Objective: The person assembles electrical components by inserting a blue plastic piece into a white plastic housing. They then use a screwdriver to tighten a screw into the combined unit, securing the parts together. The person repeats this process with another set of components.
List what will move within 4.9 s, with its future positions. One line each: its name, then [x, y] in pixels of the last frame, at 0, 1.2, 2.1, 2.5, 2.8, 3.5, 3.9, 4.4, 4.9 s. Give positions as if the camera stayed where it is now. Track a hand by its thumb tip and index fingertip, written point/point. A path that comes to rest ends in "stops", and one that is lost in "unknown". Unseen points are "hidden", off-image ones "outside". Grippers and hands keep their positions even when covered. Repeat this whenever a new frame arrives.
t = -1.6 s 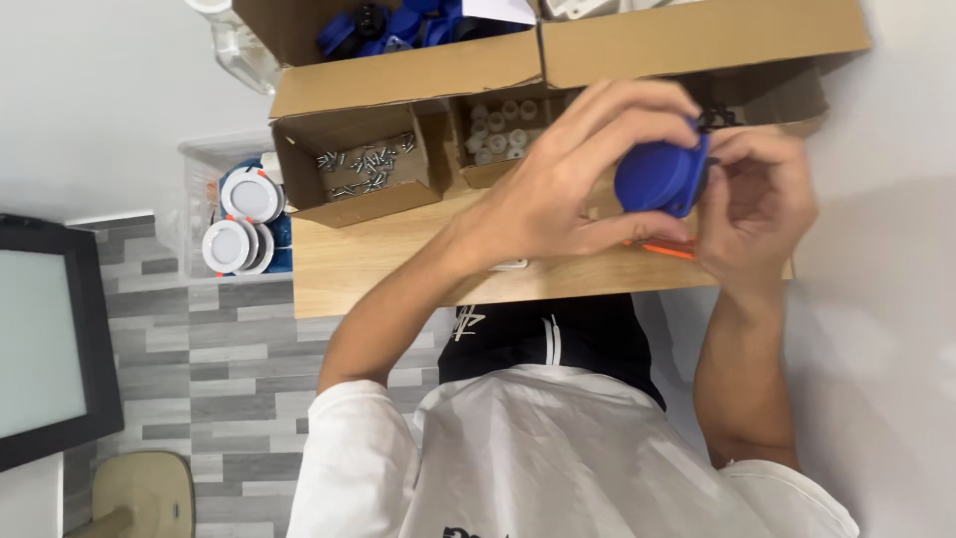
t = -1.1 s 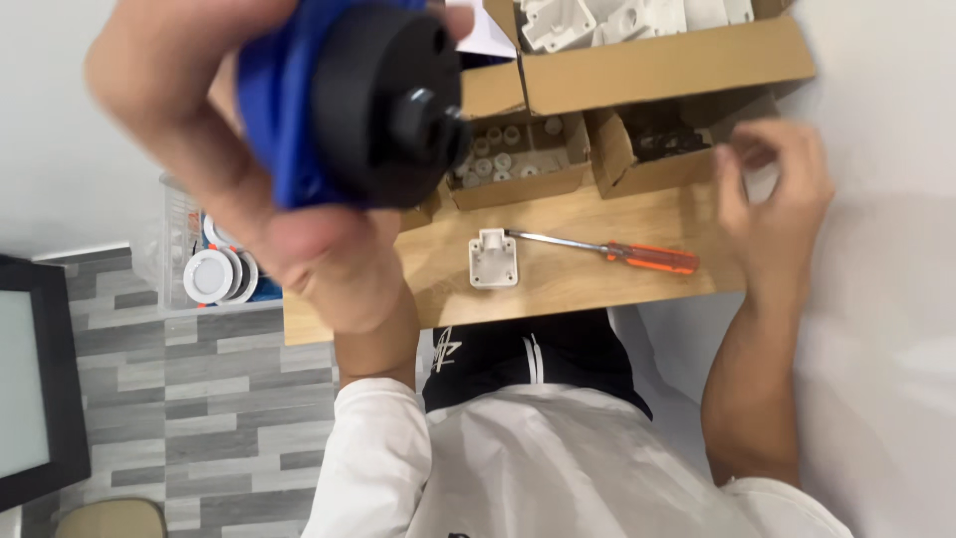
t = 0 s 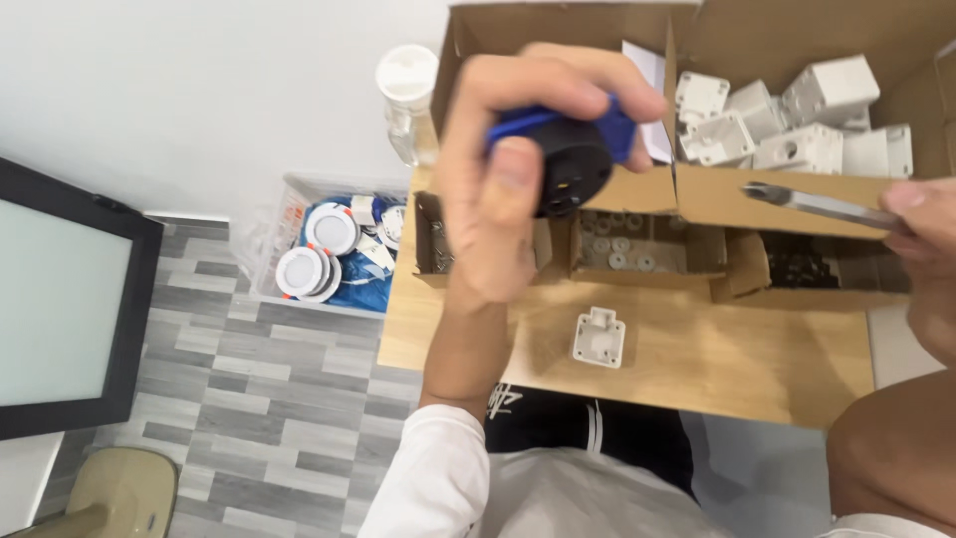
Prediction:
blue lidded socket with black back: [565, 154] [640, 127] [616, 103] [636, 105] [628, 102] [606, 100] [620, 107] [632, 96] [627, 113]
orange-handled screwdriver: [874, 218] [865, 151] [842, 146] [809, 145] [782, 142] [787, 155] [784, 159] [797, 148] [789, 164]
left hand: [520, 148]/[584, 112] [643, 63]/[679, 94] [602, 39]/[640, 68] [637, 46]/[669, 74] [625, 34]/[656, 76] [599, 46]/[630, 61] [623, 56]/[660, 69] [612, 32]/[657, 60] [613, 61]/[653, 79]
right hand: [907, 191]/[913, 234] [876, 144]/[776, 149] [806, 137]/[777, 124] [783, 136]/[749, 134] [757, 141]/[725, 130] [763, 156]/[739, 139] [751, 161]/[728, 141] [757, 143]/[738, 141] [734, 179]/[717, 161]

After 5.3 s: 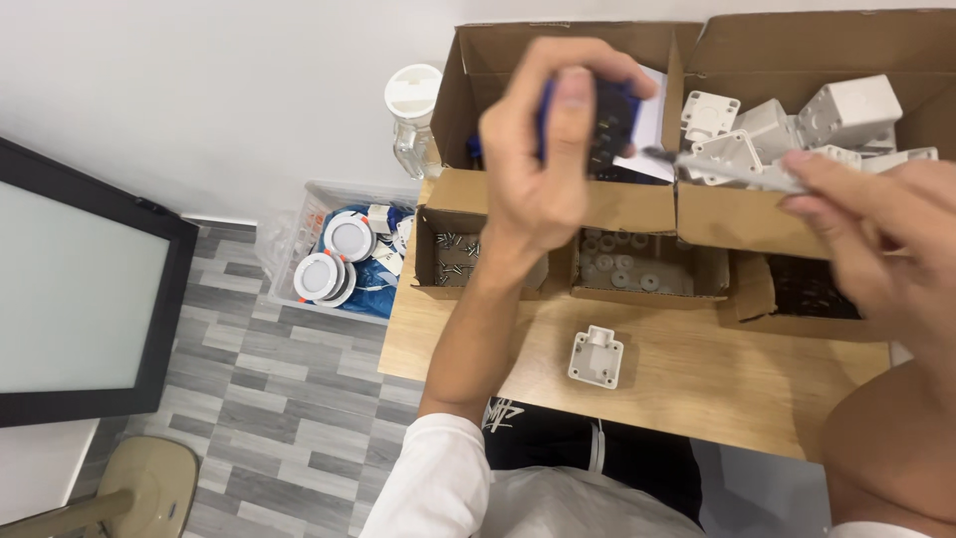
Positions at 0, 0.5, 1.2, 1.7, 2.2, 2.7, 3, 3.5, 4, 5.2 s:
blue lidded socket with black back: [595, 123] [590, 74] [649, 123] [671, 130] [672, 130] [731, 143] [747, 157] [718, 180] [722, 187] [702, 184]
orange-handled screwdriver: [777, 181] outside [879, 186] [860, 179] [802, 196] [817, 235] [810, 241] [923, 243] [906, 182] [894, 267]
left hand: [581, 88]/[622, 73] [574, 99]/[599, 7] [686, 172]/[668, 59] [714, 176]/[728, 51] [710, 178]/[738, 22] [692, 184]/[793, 73] [744, 141]/[824, 74] [721, 110]/[820, 121] [718, 118]/[808, 138] [697, 115]/[811, 133]
right hand: [790, 199]/[794, 155] outside [839, 182]/[861, 146] [826, 175]/[846, 149] [785, 195]/[791, 178] [719, 209]/[808, 106] [705, 197]/[797, 110] [845, 229]/[790, 148] [948, 122]/[789, 182] [810, 231]/[781, 159]

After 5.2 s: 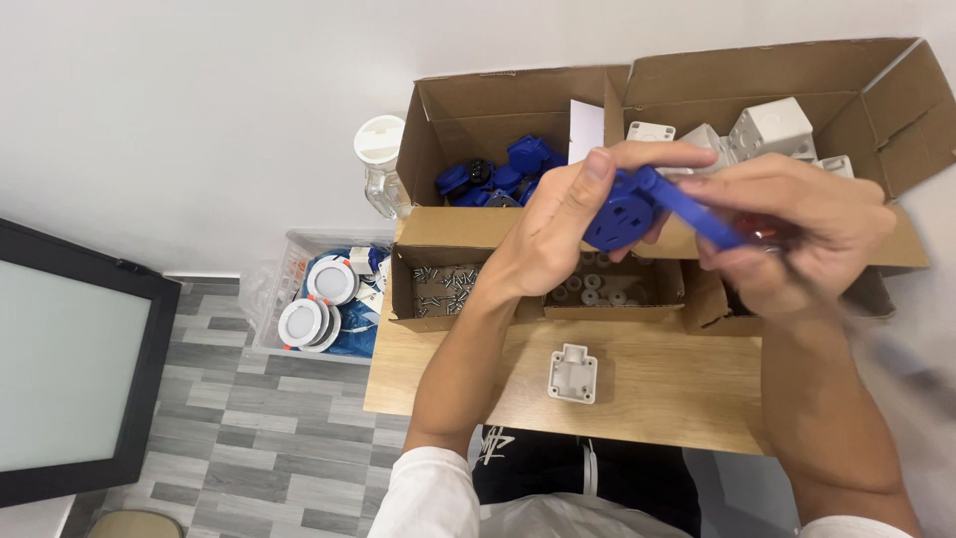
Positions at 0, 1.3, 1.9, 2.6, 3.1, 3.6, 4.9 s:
blue lidded socket with black back: [624, 211] [635, 210] [633, 180] [629, 174] [631, 165] [574, 160] [492, 165]
orange-handled screwdriver: [792, 269] [706, 280] [762, 257] [741, 233] [739, 220] [709, 237] [637, 349]
white plastic housing: [572, 375] [572, 375] [572, 375] [572, 375] [572, 375] [572, 375] [582, 331]
left hand: [601, 155]/[705, 162] [610, 173]/[696, 135] [657, 209]/[676, 118] [647, 192]/[652, 125] [650, 207]/[645, 110] [583, 197]/[595, 93] [547, 155]/[510, 158]
right hand: [719, 244]/[692, 184] [616, 256]/[681, 191] [690, 208]/[697, 146] [670, 187]/[680, 154] [663, 193]/[684, 152] [641, 203]/[656, 159] [628, 365]/[555, 314]

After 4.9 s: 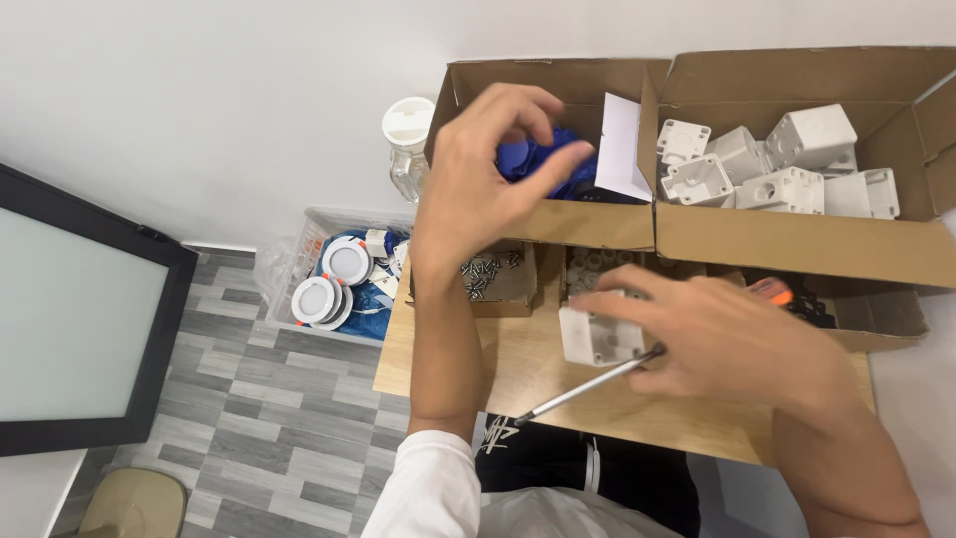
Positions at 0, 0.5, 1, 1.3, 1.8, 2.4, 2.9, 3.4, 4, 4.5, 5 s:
orange-handled screwdriver: [654, 353] [755, 337] [772, 333] [781, 330] [786, 327] [753, 309] [748, 305] [740, 301] [743, 305] [752, 307] [756, 302]
white plastic housing: [600, 330] [711, 254] [727, 244] [726, 241] [738, 235] [748, 214] [749, 210] [734, 206] [747, 214] [748, 227] [753, 220]
left hand: [584, 149]/[544, 150] [679, 282]/[701, 183] [674, 279]/[703, 175] [674, 280]/[697, 167] [681, 286]/[710, 168] [710, 292]/[707, 173] [708, 283]/[705, 175] [703, 280]/[698, 172] [703, 287]/[681, 156] [704, 303]/[640, 195] [716, 296]/[655, 189]
right hand: [644, 368]/[573, 311] [692, 289]/[712, 220] [693, 280]/[751, 214] [698, 283]/[767, 207] [693, 288]/[782, 230] [704, 271]/[764, 195] [706, 262]/[759, 203] [677, 272]/[752, 199] [684, 289]/[788, 215] [694, 278]/[805, 226] [696, 285]/[805, 210]

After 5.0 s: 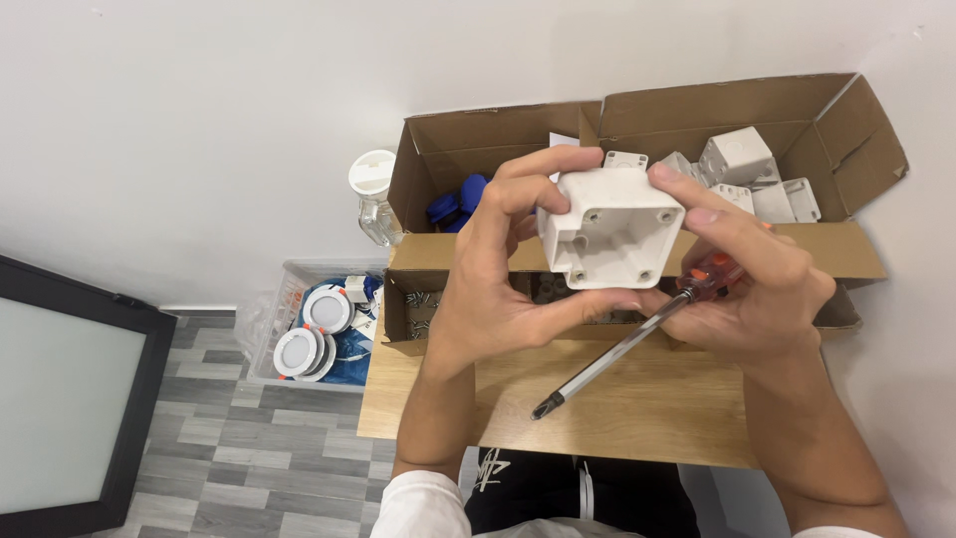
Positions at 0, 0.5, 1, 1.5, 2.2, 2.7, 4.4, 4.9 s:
orange-handled screwdriver: [678, 302] [666, 289] [717, 269] [728, 258] [819, 145] [850, 107] hidden [645, 389]
white plastic housing: [611, 229] [605, 200] [645, 202] [635, 173] [721, 115] [676, 132] hidden hidden
left hand: [632, 298]/[565, 212] [642, 270]/[579, 162] [605, 251]/[637, 214] [633, 229]/[633, 152] [612, 236]/[630, 217] [596, 233]/[607, 221] [301, 315]/[292, 308] [408, 332]/[384, 328]
right hand: [628, 293]/[703, 218] [634, 266]/[662, 225] [649, 242]/[698, 126] [654, 276]/[701, 133] [772, 124]/[836, 65] [824, 103]/[855, 78] [708, 316]/[719, 320] [665, 392]/[636, 390]

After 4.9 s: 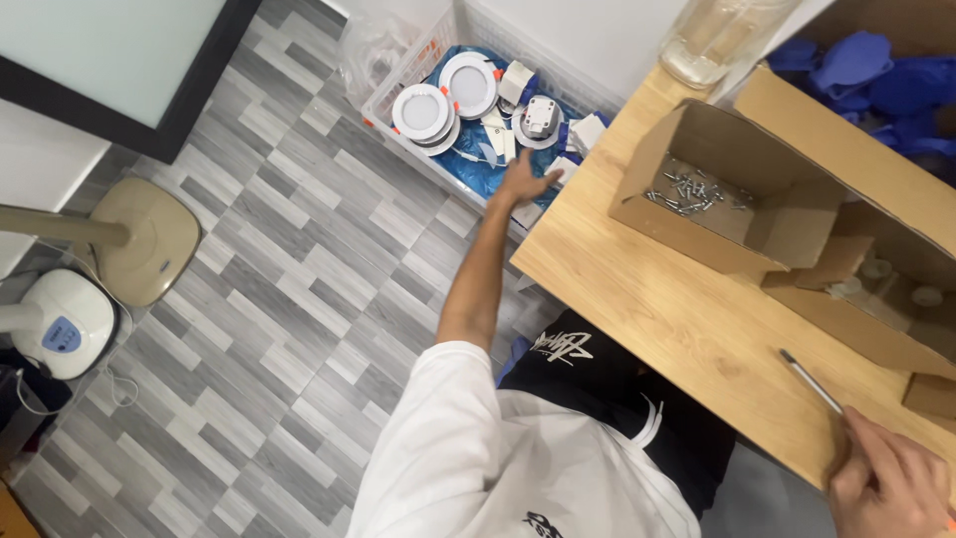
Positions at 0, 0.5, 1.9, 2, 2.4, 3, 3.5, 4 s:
orange-handled screwdriver: [844, 414] [842, 407] [873, 442] stops
assembled white and blue socket unit: [562, 172] [552, 180] [692, 357] [750, 396] [795, 422] [810, 410] [838, 415] [832, 409]
left hand: [566, 174]/[533, 149] [564, 196]/[540, 167] [682, 380]/[706, 339] [732, 423]/[767, 385] [796, 425]/[833, 419] [816, 418]/[850, 395] [848, 418]/[879, 415] [862, 436]/[880, 413]
right hand: [883, 437]/[851, 414] [870, 416]/[852, 404] [807, 452]/[840, 443] [761, 450]/[823, 424] [755, 424]/[824, 399] [772, 406]/[827, 388] [790, 409]/[841, 388] [787, 405]/[836, 384]

